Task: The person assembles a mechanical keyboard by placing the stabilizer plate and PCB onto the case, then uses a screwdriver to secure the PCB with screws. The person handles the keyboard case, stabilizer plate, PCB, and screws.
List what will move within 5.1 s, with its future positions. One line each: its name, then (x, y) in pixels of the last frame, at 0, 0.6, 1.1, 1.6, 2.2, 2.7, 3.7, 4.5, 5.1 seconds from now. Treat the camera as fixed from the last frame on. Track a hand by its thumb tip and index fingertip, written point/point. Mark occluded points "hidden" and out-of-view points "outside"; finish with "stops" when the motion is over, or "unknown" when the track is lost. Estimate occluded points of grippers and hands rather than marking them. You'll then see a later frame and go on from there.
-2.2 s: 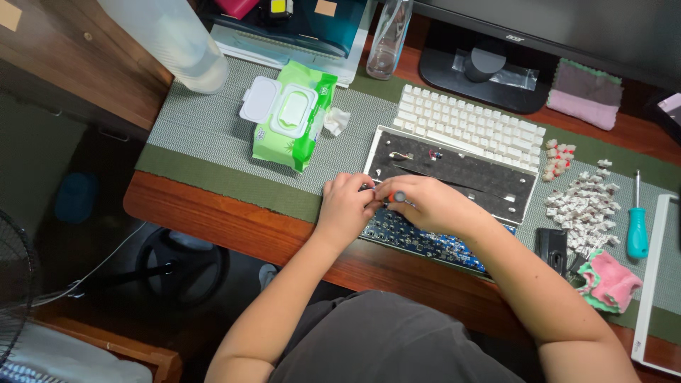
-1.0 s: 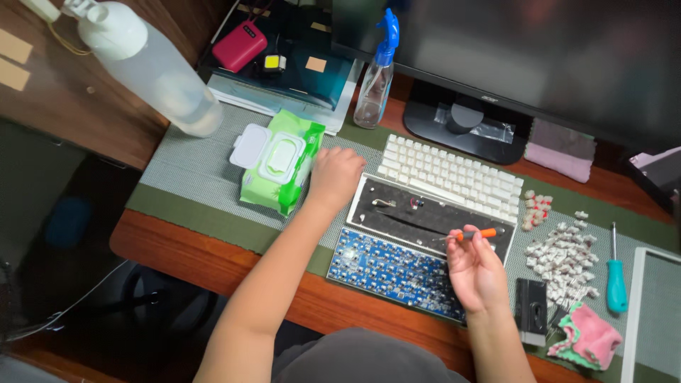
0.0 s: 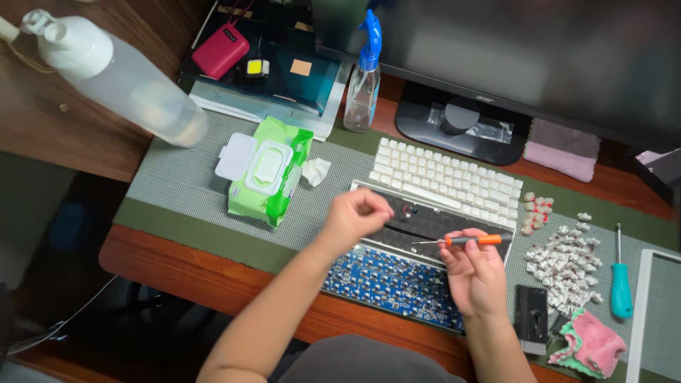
orange and gray precision screwdriver: (469, 240) (446, 281) (437, 291) (438, 278) (493, 276) (505, 286) (402, 280) (408, 284) (396, 282)
tiny metal screw: (389, 214) (381, 264) (375, 263) (382, 256) (451, 264) (421, 271) (359, 287) (366, 288) (360, 290)
left hand: (387, 215)/(384, 212) (368, 264)/(367, 250) (368, 263)/(365, 251) (372, 259)/(367, 248) (323, 238)/(330, 231) (312, 238)/(319, 231) (341, 306)/(339, 268) (344, 309)/(341, 249) (343, 308)/(342, 247)
right hand: (471, 241)/(468, 232) (442, 285)/(445, 270) (432, 295)/(438, 283) (434, 283)/(437, 270) (500, 279)/(497, 270) (509, 289)/(506, 280) (396, 285)/(395, 273) (403, 288)/(401, 277) (388, 288)/(387, 275)

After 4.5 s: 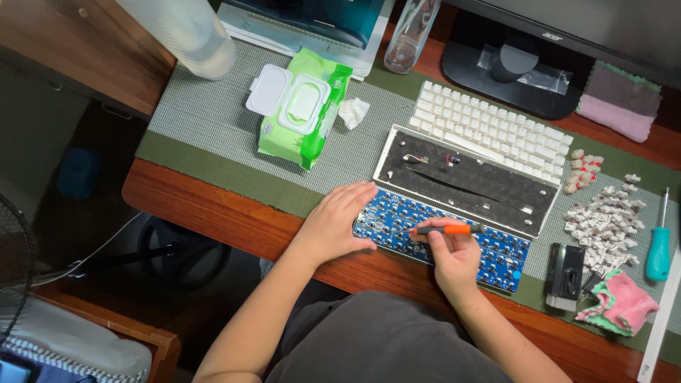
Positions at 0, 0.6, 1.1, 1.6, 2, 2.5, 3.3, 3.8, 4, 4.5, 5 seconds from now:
orange and gray precision screwdriver: (439, 230) (426, 227) (425, 227) (421, 228) (417, 230) (393, 228) (391, 236) (397, 236) (396, 232) (396, 238) (387, 239)
left hand: (373, 250)/(375, 190) (371, 249)/(377, 188) (366, 248)/(377, 192) (366, 247)/(376, 193) (365, 248)/(376, 193) (373, 241)/(383, 201) (386, 241)/(408, 230) (384, 236)/(401, 237) (387, 242)/(396, 242) (383, 240)/(399, 235) (377, 257)/(395, 212)
right hand: (433, 234)/(433, 223) (418, 233)/(418, 220) (416, 233)/(417, 220) (412, 233)/(413, 221) (406, 232)/(408, 224) (377, 239)/(391, 229) (384, 238)/(385, 223) (384, 238)/(381, 227) (382, 242)/(388, 223) (379, 240)/(374, 228) (386, 246)/(375, 237)

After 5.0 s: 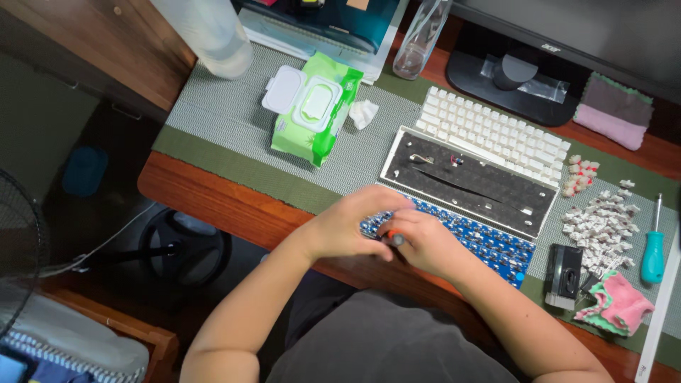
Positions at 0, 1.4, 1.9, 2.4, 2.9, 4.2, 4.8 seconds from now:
orange and gray precision screwdriver: (395, 237) (399, 229) (517, 181) (532, 172) (543, 179) (538, 219) (550, 237)
tiny metal screw: hidden hidden hidden hidden (443, 120) (463, 194) (486, 215)
left hand: (386, 252)/(405, 209) (381, 240)/(392, 190) (391, 207)/(395, 173) (414, 109)/(412, 109) (443, 122)/(441, 121) (455, 197)/(452, 189) (478, 217)/(480, 205)
right hand: (394, 245)/(383, 235) (392, 236)/(392, 227) (504, 182)/(499, 173) (531, 170)/(522, 159) (536, 178)/(530, 167) (523, 223)/(519, 206) (540, 240)/(534, 226)

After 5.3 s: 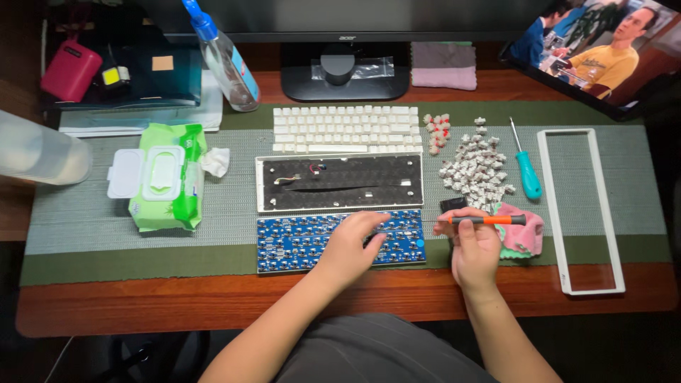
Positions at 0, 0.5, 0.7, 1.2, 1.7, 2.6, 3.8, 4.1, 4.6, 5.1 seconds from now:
orange and gray precision screwdriver: (475, 220) (457, 219) (455, 220) (460, 223) (456, 224) (454, 224) (450, 222) (451, 224) (450, 224) (445, 226)
left hand: (384, 237)/(387, 216) (399, 270)/(406, 234) (400, 271)/(406, 234) (399, 270)/(404, 238) (400, 268)/(403, 240) (402, 272)/(403, 234) (400, 271)/(401, 237) stops
right hand: (466, 220)/(458, 213) (445, 219)/(442, 216) (444, 220)/(440, 216) (447, 222)/(446, 219) (443, 224)/(440, 221) (441, 224)/(439, 220) (438, 222)/(436, 219) (440, 222)/(437, 220) (439, 223)/(436, 220) (433, 224)/(432, 221)

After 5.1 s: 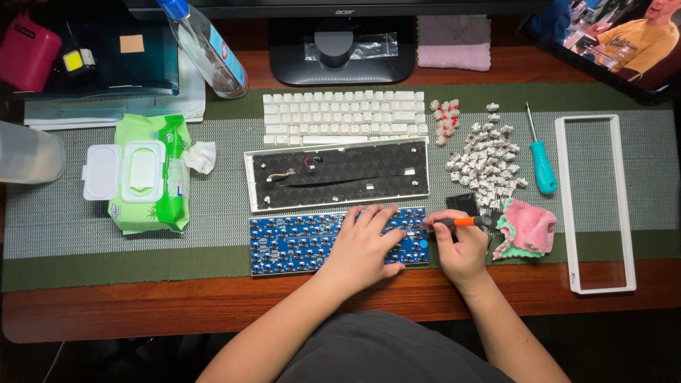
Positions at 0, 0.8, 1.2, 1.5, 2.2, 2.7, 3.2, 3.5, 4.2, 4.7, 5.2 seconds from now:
orange and gray precision screwdriver: (449, 222) (434, 218) (445, 211) (448, 225) (439, 222) (442, 230) (437, 227) (439, 225) (358, 169) (360, 133) (375, 137)
left hand: (399, 269)/(401, 236) (435, 239)/(440, 213) (434, 223)/(461, 206) (440, 230)/(463, 224) (446, 236)/(461, 222) (445, 236)/(455, 234) (435, 224)/(460, 218) (433, 224)/(461, 216) (252, 169)/(248, 157) (259, 128)/(265, 128) (279, 130)/(279, 130)
right hand: (436, 221)/(434, 217) (420, 219)/(437, 222) (430, 223)/(436, 220) (428, 228)/(428, 215) (425, 223)/(431, 212) (426, 225)/(430, 216) (426, 220)/(429, 216) (419, 218)/(430, 219) (340, 182)/(335, 173) (343, 143)/(339, 138) (357, 146)/(351, 141)

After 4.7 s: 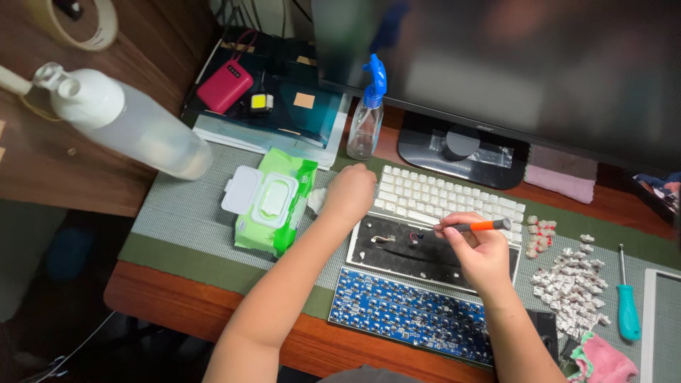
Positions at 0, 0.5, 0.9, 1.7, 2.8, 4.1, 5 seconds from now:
orange and gray precision screwdriver: (468, 227) (483, 237) (489, 280) (509, 318) (495, 291) (557, 372) (524, 372)
tiny metal screw: hidden (396, 196) (421, 289) (432, 300) (438, 297) (498, 354) (479, 359)
left hand: (367, 185)/(370, 186) (393, 198)/(391, 197) (419, 287)/(421, 294) (426, 299)/(430, 302) (430, 294)/(437, 297) (457, 368)/(470, 364) (457, 375)/(468, 369)
right hand: (449, 230)/(446, 224) (462, 238)/(458, 231) (483, 283)/(473, 276) (493, 318)/(488, 308) (490, 292)/(481, 290) (543, 366)/(537, 357) (505, 367)/(502, 359)

